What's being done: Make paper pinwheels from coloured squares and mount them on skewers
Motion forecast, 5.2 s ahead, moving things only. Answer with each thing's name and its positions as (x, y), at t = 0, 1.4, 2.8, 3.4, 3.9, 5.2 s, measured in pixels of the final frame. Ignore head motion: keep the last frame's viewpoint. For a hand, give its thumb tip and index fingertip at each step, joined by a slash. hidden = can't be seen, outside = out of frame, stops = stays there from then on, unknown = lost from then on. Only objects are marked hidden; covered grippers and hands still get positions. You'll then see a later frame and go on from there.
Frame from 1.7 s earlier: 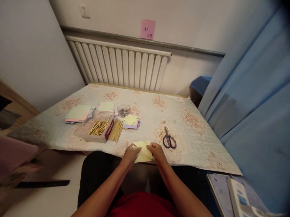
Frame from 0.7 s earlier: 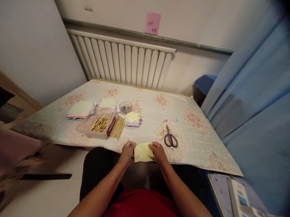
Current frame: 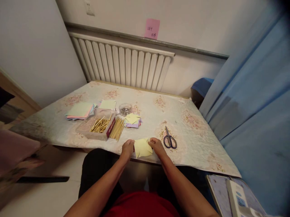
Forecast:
right hand: (149, 143)/(150, 145) (149, 156)/(150, 147) (149, 154)/(150, 145) (150, 154)/(151, 145) (152, 156)/(151, 149) (145, 126)/(146, 122)

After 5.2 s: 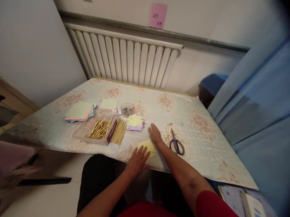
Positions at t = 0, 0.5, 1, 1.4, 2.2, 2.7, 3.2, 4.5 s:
yellow pinwheel paper: (147, 149) (147, 150) (150, 150) (151, 153) (146, 149) (146, 149) (146, 149) (151, 151)
dark-handled scissors: (176, 143) (176, 143) (176, 143) (176, 143) (170, 138) (149, 124) (149, 125) (151, 128)
left hand: (148, 165)/(150, 152) (145, 164)/(146, 150) (147, 150)/(150, 142) (154, 152)/(155, 144) (129, 145)/(131, 145) (129, 146)/(131, 147) (130, 146)/(131, 146) (135, 149)/(139, 152)
right hand: (149, 129)/(150, 124) (149, 164)/(149, 150) (154, 169)/(154, 155) (156, 165)/(156, 153) (170, 142)/(170, 137) (152, 128)/(151, 123) (155, 135)/(153, 133) (159, 152)/(157, 148)

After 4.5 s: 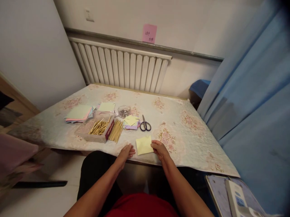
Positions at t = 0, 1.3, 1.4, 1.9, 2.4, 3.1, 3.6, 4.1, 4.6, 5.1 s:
yellow pinwheel paper: (145, 145) (144, 148) (145, 149) (142, 148) (140, 149) (140, 150) (141, 149) (141, 148) (137, 147) (136, 148)
left hand: (131, 144)/(134, 148) (137, 148)/(139, 146) (135, 149)/(135, 143) (136, 157)/(140, 154) (136, 152)/(136, 157) (137, 151)/(136, 155) (137, 151)/(136, 155) (135, 147)/(130, 144) (140, 149)/(140, 152) (138, 149)/(137, 151)
right hand: (151, 145)/(150, 143) (146, 147)/(144, 144) (146, 147)/(145, 144) (144, 147)/(142, 143) (141, 148)/(140, 145) (141, 151)/(140, 147) (141, 152)/(141, 147) (142, 148)/(143, 145) (138, 149)/(140, 146) (139, 149)/(138, 144)

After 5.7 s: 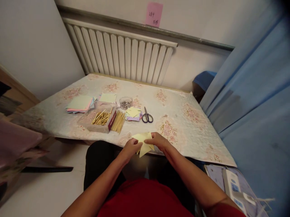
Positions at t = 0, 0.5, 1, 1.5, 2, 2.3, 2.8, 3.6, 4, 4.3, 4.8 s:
left hand: (143, 144)/(141, 145) (143, 143)/(139, 140) (136, 149)/(136, 136) (135, 153)/(141, 148) (138, 150)/(138, 153) (138, 147)/(138, 151) (138, 147)/(137, 150) (137, 146)/(136, 150) (137, 146)/(135, 150) (137, 146)/(135, 149) (136, 144)/(132, 139)
right hand: (145, 142)/(143, 141) (145, 141)/(143, 140) (145, 140)/(143, 138) (143, 142)/(141, 139) (141, 143)/(140, 140) (140, 143)/(139, 141) (139, 144)/(137, 142) (139, 146)/(137, 144) (139, 146)/(138, 145) (138, 147)/(140, 146) (138, 143)/(137, 142)

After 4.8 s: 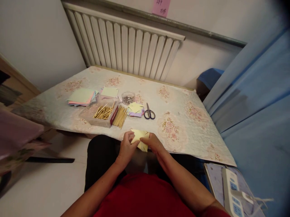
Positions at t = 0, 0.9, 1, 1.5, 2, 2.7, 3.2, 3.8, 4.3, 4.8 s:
yellow pinwheel paper: (140, 139) (137, 137) (137, 137) (136, 136) (137, 135) (138, 135) (138, 136) (137, 136) (142, 147) (143, 148)
left hand: (139, 140)/(134, 134) (139, 137)/(139, 138) (139, 137)/(139, 137) (136, 136)/(137, 134) (138, 137)/(139, 138) (139, 138)/(137, 142) (139, 138)/(138, 142) (137, 139)/(137, 142) (142, 148)/(143, 148) (140, 150)/(141, 151)
right hand: (141, 139)/(139, 137) (139, 136)/(138, 134) (138, 136)/(137, 134) (147, 141)/(146, 137) (141, 140)/(141, 141) (141, 140)/(143, 142) (140, 140)/(141, 142) (151, 132)/(151, 133) (145, 144)/(143, 143) (145, 148)/(144, 149)

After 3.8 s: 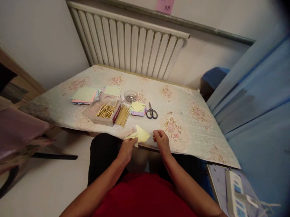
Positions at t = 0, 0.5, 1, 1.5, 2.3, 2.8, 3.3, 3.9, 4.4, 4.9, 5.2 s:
yellow pinwheel paper: (140, 136) (144, 146) (145, 148) (146, 143) (141, 141) (139, 140) stops
left hand: (139, 138)/(139, 141) (144, 147)/(145, 147) (142, 149)/(143, 151) (138, 139)/(136, 135) (142, 139)/(143, 139) (140, 138)/(140, 138) (141, 138)/(141, 139) (142, 138)/(141, 140) stops
right hand: (153, 131)/(153, 133) (147, 144)/(145, 143) (147, 148)/(146, 149) (147, 142)/(147, 144) (143, 139)/(143, 140) (149, 138)/(149, 134) (145, 146)/(142, 144) (145, 140)/(146, 143) (145, 140)/(146, 144) (143, 141)/(144, 144) (143, 141)/(144, 144)

